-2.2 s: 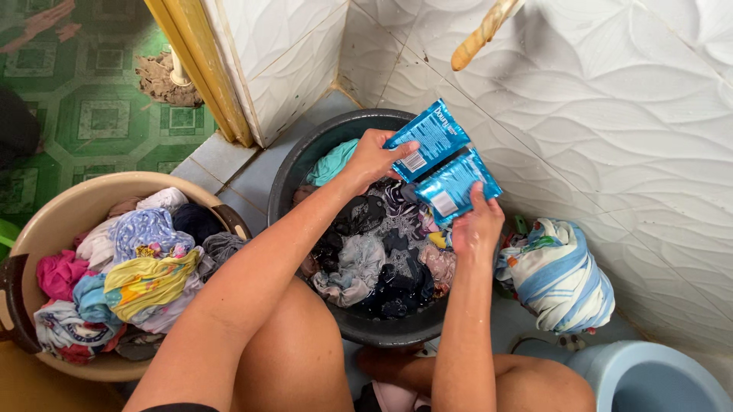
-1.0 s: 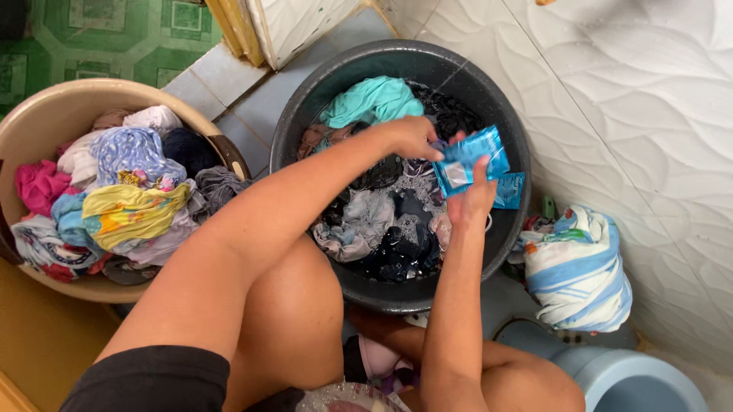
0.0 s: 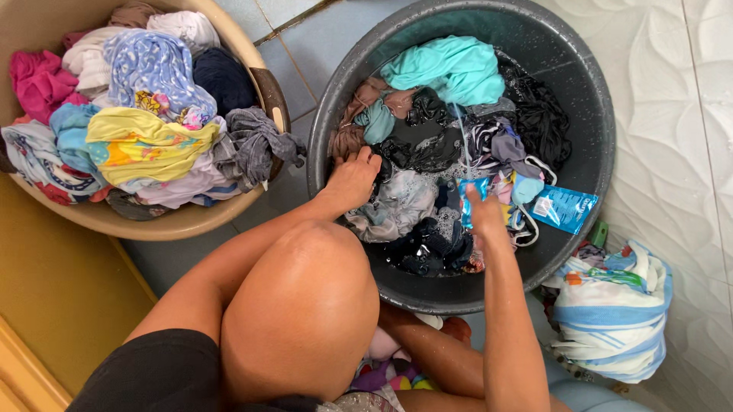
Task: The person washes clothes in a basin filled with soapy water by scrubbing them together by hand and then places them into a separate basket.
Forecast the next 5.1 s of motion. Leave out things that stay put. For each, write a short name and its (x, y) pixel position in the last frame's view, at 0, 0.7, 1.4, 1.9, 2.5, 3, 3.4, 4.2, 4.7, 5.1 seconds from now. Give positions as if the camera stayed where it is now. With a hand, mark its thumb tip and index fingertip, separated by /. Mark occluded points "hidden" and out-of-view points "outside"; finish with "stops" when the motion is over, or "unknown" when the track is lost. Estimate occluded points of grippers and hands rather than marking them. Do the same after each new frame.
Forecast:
blue Downy sachet: (473, 197) (457, 238) (470, 193) (457, 186) (434, 142) (432, 124) (544, 146) (533, 156) (586, 188) (637, 218)
pink floral garment: (495, 243) (495, 243) (495, 243) (495, 243) (495, 243) (495, 243) (495, 243) (495, 243) (495, 243) (530, 232)
black garment: (421, 135) (421, 135) (421, 135) (421, 135) (421, 135) (394, 154) (446, 155) stops
purple-grey garment with white straps: (513, 158) (513, 158) (513, 158) (513, 158) (513, 158) (513, 158) (513, 158) (473, 209) (504, 178) (531, 150)
left hand: (366, 181)/(373, 168) (374, 205)/(398, 158) (374, 204)/(399, 157) (372, 206)/(398, 161) (379, 193)/(398, 154) (370, 183)/(392, 150) (368, 220)/(393, 200) (473, 147)/(458, 140) (501, 160)/(507, 125) (469, 126)/(479, 100)
right hand: (469, 190)/(470, 207) (450, 235)/(447, 251) (483, 185)/(476, 206) (453, 193)/(455, 193) (428, 146)/(434, 152) (416, 150)/(419, 132) (528, 159)/(526, 160) (476, 164)/(475, 168) (497, 137)/(501, 139) (494, 188)/(516, 190)

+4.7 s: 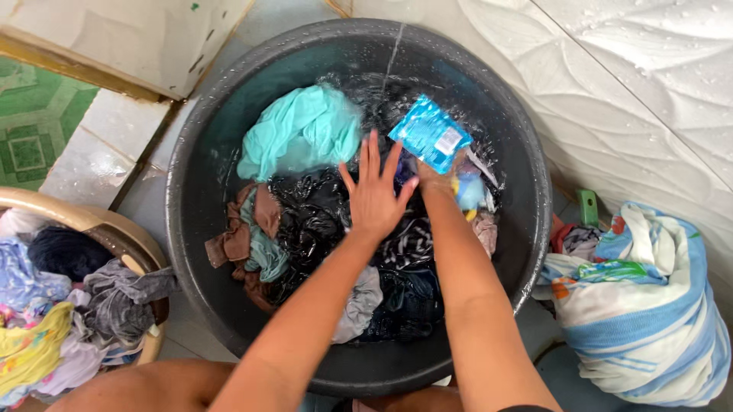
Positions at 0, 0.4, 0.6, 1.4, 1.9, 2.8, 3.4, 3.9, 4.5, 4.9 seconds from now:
blue Downy sachet: (451, 203) (510, 228) stops
turquoise garment: (300, 132) (300, 132) (300, 132) (300, 132) (267, 259) (279, 278) (355, 312) stops
pale grey-white patterned garment: (357, 303) (357, 303) (357, 303) (357, 303) (357, 303) (410, 280) (468, 178) stops
pink floral garment: (483, 232) (469, 242) (478, 180) (478, 180) (478, 180) (478, 180) (425, 131) (386, 141) (342, 151) (342, 158)
navy blue garment: (405, 303) (405, 303) (405, 303) (405, 303) (405, 303) (405, 303) (437, 189) (415, 168) (426, 129) (411, 120)
purple-grey garment with white straps: (414, 194) (421, 156) (420, 153) (390, 134) (343, 177) stops
left hand: (408, 173)/(392, 137) (378, 142)/(376, 111) (393, 188)/(375, 158) (357, 158)/(370, 135) (309, 225)/(298, 195) (322, 248)/(319, 229) (418, 172)/(408, 134) (396, 167)/(393, 130) (393, 183)/(388, 146) (380, 173)/(379, 143)
right hand: (418, 136)/(430, 131) (426, 199)/(453, 189) (433, 153)/(450, 139) (390, 141)/(423, 113) (340, 224)/(344, 213) (408, 228)/(440, 225) (428, 186)/(465, 176) (428, 160)/(447, 143) (422, 156)/(435, 140) (396, 189)/(425, 169)

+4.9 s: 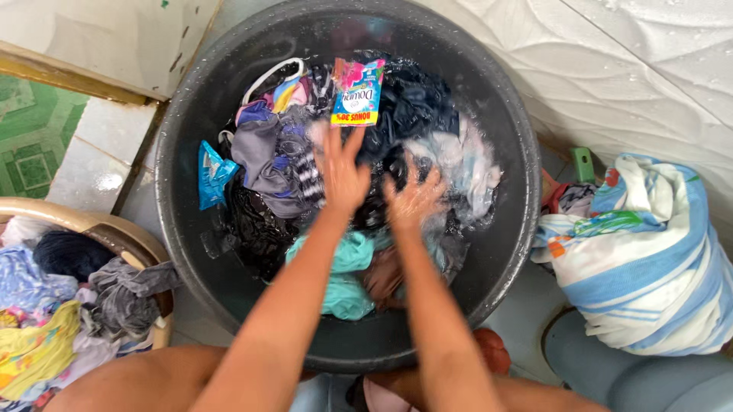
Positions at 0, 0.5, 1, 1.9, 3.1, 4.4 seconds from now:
turquoise garment: (338, 275) (338, 275) (317, 308) (327, 284) (433, 261) (433, 261)
brown garment: (386, 275) (436, 281) (420, 158) stops
navy blue garment: (415, 105) (415, 105) (415, 105) (415, 105) (415, 105) (359, 104)
purple-grey garment with white straps: (263, 149) (263, 149) (178, 260) (217, 301) (389, 218) (325, 280)
left hand: (367, 159)/(363, 130) (370, 195)/(371, 175) (285, 218)/(285, 178) (276, 206)/(280, 193) (374, 243)/(364, 220) (348, 149)/(330, 129)
right hand: (384, 174)/(411, 151) (389, 208)/(431, 198) (321, 231)/(361, 198) (362, 304)/(348, 266) (397, 147)/(438, 115) (359, 129)/(389, 98)

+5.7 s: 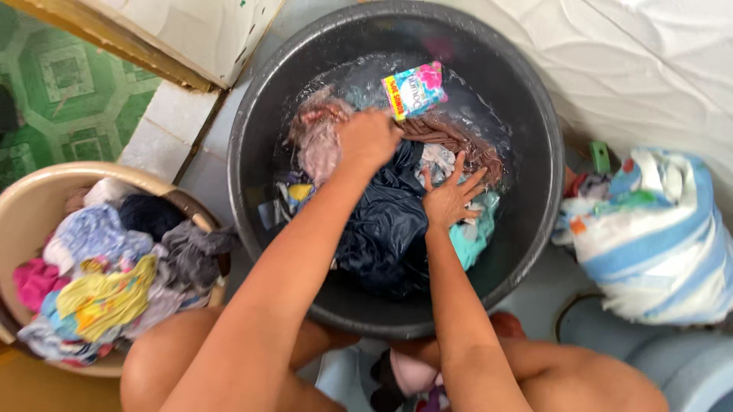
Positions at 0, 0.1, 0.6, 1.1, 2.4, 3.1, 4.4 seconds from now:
blue Downy sachet: (413, 90) (413, 90) (409, 82) (491, 161) hidden hidden hidden
brown garment: (458, 143) (458, 143) (458, 117) (417, 101) (397, 157) (436, 216) (432, 141)
pale grey-white patterned garment: (439, 164) (435, 150) (429, 135) hidden (422, 182) (457, 197) (457, 197)
grey-green cloth: (420, 210) (420, 210) (420, 210) (420, 210) (420, 210) (420, 210) (373, 169)
left hand: (399, 144)/(385, 127) (411, 145)/(397, 109) (407, 91)/(397, 83) (442, 166)/(452, 146) (391, 204)/(387, 152) (413, 227)/(403, 239) (388, 160)/(384, 135)
right hand: (423, 170)/(463, 155) (425, 157)/(460, 144) (425, 142)/(441, 137) (479, 179)/(494, 180) (415, 218)/(436, 178) (417, 212)/(452, 195) (463, 128)/(469, 119)

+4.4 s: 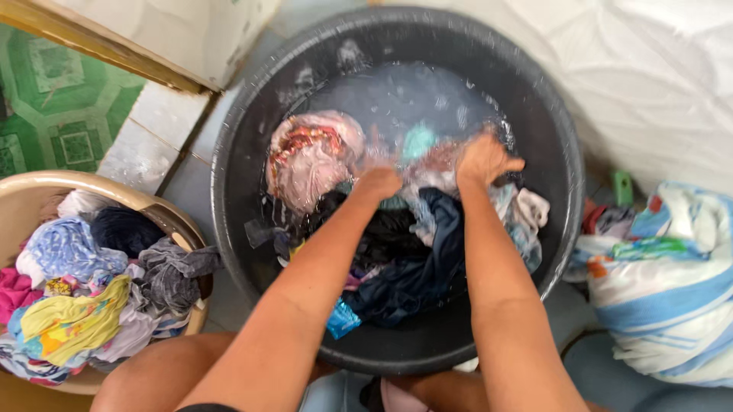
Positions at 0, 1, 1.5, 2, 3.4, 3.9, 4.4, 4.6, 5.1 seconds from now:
brown garment: (449, 158) (427, 172) (427, 172) (427, 172) (427, 172) (427, 172) (436, 160) (458, 143) (440, 131)
pink floral garment: (313, 158) (283, 166) (300, 156) (305, 154) (304, 106) stops
black garment: (384, 232) (384, 232) (384, 232) (317, 214) (337, 134) (325, 134) (335, 178) (339, 187) (331, 200)
grey-green cloth: (384, 192) (368, 147) stops
left hand: (399, 172)/(397, 143) (297, 188)/(310, 166) (293, 196)/(312, 173) (302, 184)/(319, 154) (286, 166)/(300, 144) (295, 159)/(298, 139) (305, 197)/(298, 180) (304, 209)/(298, 193) (305, 171)/(302, 165)
right hand: (483, 139)/(490, 129) (347, 161)/(349, 151) (329, 182)/(335, 150) (332, 227)/(341, 188) (349, 113)/(380, 94) (332, 173)/(365, 142) (426, 165)/(470, 147) (436, 137)/(473, 127) (393, 141)/(419, 124)

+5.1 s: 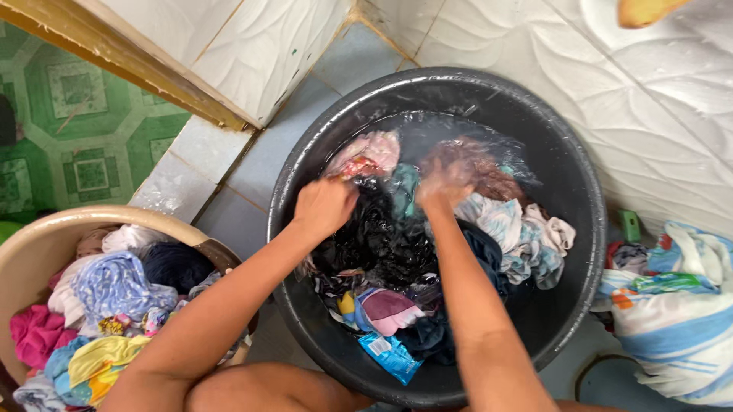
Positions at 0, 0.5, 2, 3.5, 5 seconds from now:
brown garment: (472, 169) (481, 170) (481, 170) (416, 143) (405, 140)
pale grey-white patterned garment: (518, 235) (518, 235) (518, 235) (489, 255) (502, 288)
navy blue garment: (475, 269) (475, 269) (469, 244) (501, 209) (465, 170)
black garment: (378, 235) (372, 232) (376, 284) (523, 298) (523, 298)
left hand: (347, 205)/(342, 198) (366, 190)/(350, 180) (351, 194)/(354, 182) (432, 172)/(422, 147) (454, 248)/(464, 202)
right hand: (420, 175)/(442, 160) (394, 163)/(411, 142) (455, 258)/(496, 232) (472, 230)/(503, 217) (467, 184)/(475, 165)

